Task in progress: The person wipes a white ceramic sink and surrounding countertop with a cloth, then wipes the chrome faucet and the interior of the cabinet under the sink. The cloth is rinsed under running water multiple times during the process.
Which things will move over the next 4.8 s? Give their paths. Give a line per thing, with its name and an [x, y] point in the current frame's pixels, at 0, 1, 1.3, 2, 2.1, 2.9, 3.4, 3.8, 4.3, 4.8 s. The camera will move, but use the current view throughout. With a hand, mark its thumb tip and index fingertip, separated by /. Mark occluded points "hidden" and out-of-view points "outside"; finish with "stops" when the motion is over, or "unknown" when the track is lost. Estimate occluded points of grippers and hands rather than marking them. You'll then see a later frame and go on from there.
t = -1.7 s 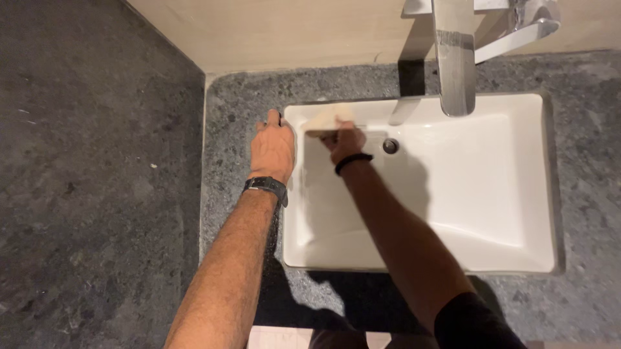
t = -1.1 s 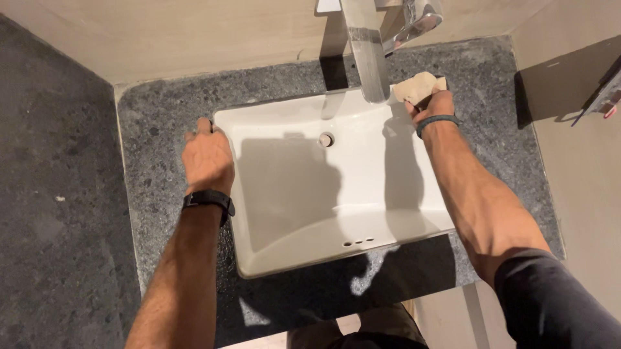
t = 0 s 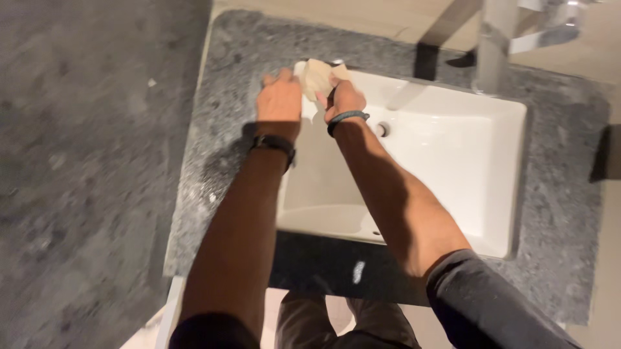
beige cloth: [321, 79] [485, 116] [400, 101] [292, 137] [288, 169] [346, 217] [487, 239] [468, 231] [322, 186] hidden
left hand: [290, 99]/[294, 88] [278, 98]/[285, 86] [277, 90]/[289, 69] [277, 95]/[285, 81] [272, 112]/[281, 98] [336, 219]/[335, 206] [484, 248]/[471, 221] [464, 247]/[455, 227] [311, 197]/[321, 185] [325, 215]/[320, 204]
right hand: [333, 74]/[336, 74] [496, 108]/[491, 109] [412, 107]/[411, 105] [304, 128]/[296, 116] [300, 166]/[290, 161] [345, 207]/[334, 208] [480, 231]/[470, 225] [479, 244]/[470, 230] [302, 200]/[316, 193] [335, 204]/[335, 204]

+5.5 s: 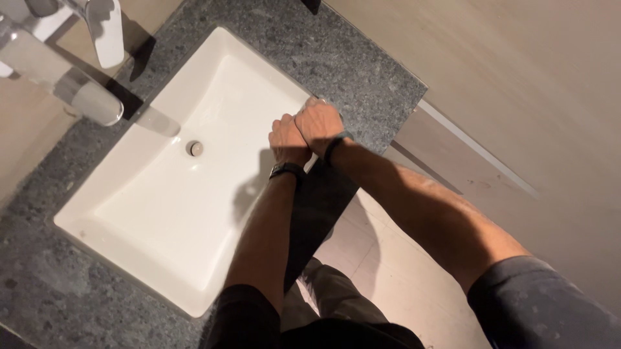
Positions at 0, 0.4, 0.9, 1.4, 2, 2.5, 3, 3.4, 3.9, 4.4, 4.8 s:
beige cloth: hidden hidden hidden [265, 147] [292, 106] [215, 56] [253, 76] [307, 112] [231, 66] [247, 134] [207, 217]
left hand: [308, 134]/[304, 125] [302, 130]/[303, 123] [210, 240]/[209, 240] [274, 169]/[272, 159] [278, 120]/[281, 107] [219, 71]/[204, 52] [267, 101]/[262, 93] [301, 133]/[304, 128] [226, 82]/[225, 71] [237, 139]/[238, 140] [198, 256]/[198, 227]
right hand: [307, 125]/[309, 120] [303, 130]/[305, 130] [218, 244]/[229, 237] [274, 167]/[274, 160] [288, 133]/[293, 115] [217, 67]/[213, 57] [249, 89]/[256, 81] [309, 131]/[308, 124] [246, 109]/[224, 77] [252, 151]/[245, 141] [199, 256]/[214, 246]

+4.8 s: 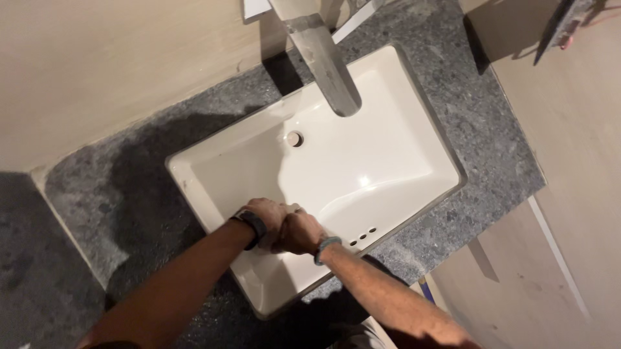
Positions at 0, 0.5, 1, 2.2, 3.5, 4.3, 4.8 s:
beige cloth: [291, 211] [354, 172] [383, 138] [210, 166] hidden [214, 155] [254, 164]
left hand: [271, 248]/[275, 216] [364, 188]/[346, 173] [397, 161]/[381, 149] [224, 186]/[216, 164] [356, 94]/[354, 82] [213, 187]/[202, 180] [258, 181]/[259, 183]
right hand: [272, 248]/[285, 243] [360, 178]/[361, 177] [387, 151]/[391, 143] [221, 188]/[217, 177] [364, 91]/[365, 88] [227, 179]/[214, 170] [263, 171]/[259, 174]

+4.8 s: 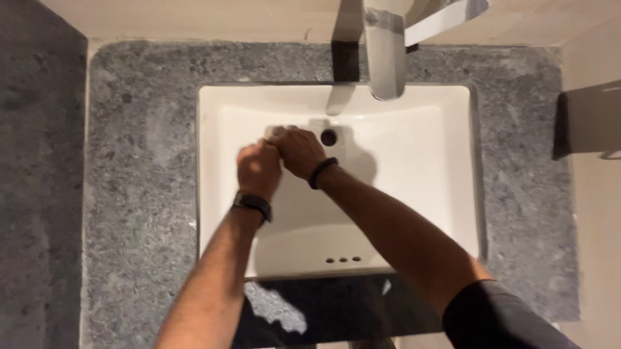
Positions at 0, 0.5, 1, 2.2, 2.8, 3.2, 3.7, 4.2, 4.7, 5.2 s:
beige cloth: [276, 136] [418, 120] [350, 140] [335, 166] [249, 207] [269, 223] [430, 207] [411, 244] [335, 257] hidden
left hand: [271, 154]/[271, 156] [412, 141]/[412, 131] [341, 153]/[341, 150] [327, 193]/[324, 185] [239, 215]/[240, 214] [265, 243]/[264, 238] [442, 244]/[429, 235] [404, 259]/[394, 244] [330, 275]/[319, 265] [231, 221]/[229, 214]
right hand: [279, 146]/[275, 148] [421, 138]/[421, 123] [355, 162]/[355, 147] [333, 185]/[333, 181] [249, 217]/[242, 205] [279, 228]/[279, 224] [443, 226]/[443, 223] [426, 255]/[416, 246] [336, 255]/[326, 246] [235, 225]/[239, 218]

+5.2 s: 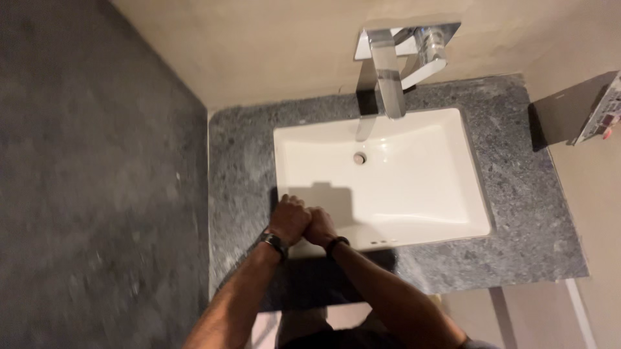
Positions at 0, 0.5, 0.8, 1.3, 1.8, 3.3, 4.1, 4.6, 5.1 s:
beige cloth: hidden hidden hidden [356, 225] [433, 208] [344, 139] [362, 149] [309, 222] [352, 172]
left hand: [300, 217]/[298, 213] [305, 211]/[303, 207] [317, 248]/[307, 235] [354, 245]/[350, 227] [400, 229]/[401, 199] [342, 152]/[338, 146] [325, 170]/[326, 152] [315, 179]/[316, 176] [317, 204]/[319, 199]
right hand: [300, 224]/[302, 220] [307, 209]/[308, 208] [313, 237]/[315, 230] [364, 237]/[361, 229] [448, 215]/[448, 211] [345, 109]/[352, 129] [363, 148]/[371, 132] [314, 231]/[318, 191] [352, 180]/[358, 163]

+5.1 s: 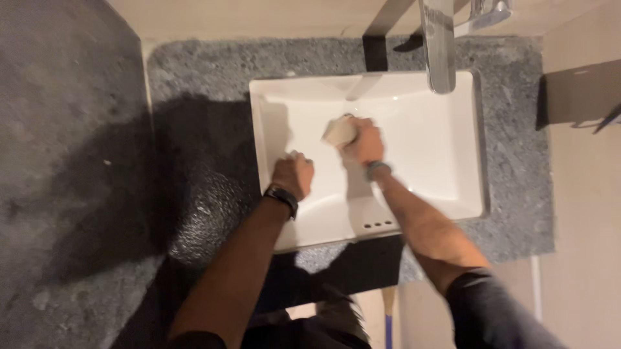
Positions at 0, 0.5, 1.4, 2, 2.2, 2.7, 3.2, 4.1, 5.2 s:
beige cloth: [341, 134] [376, 147] [390, 113] [337, 110] [401, 97] [392, 118] [360, 106] [325, 110] [266, 137]
left hand: [301, 174]/[302, 168] [376, 190]/[369, 157] [375, 177]/[362, 164] [321, 181]/[316, 171] [321, 179]/[316, 167] [324, 187]/[319, 175] [323, 181]/[319, 170] [313, 186]/[308, 178] [318, 197]/[310, 190]
right hand: [341, 144]/[348, 122] [383, 158]/[372, 145] [391, 118]/[405, 106] [332, 110]/[346, 102] [409, 101]/[419, 91] [393, 127]/[409, 121] [364, 114]/[372, 107] [333, 118]/[338, 102] [270, 144]/[266, 124]

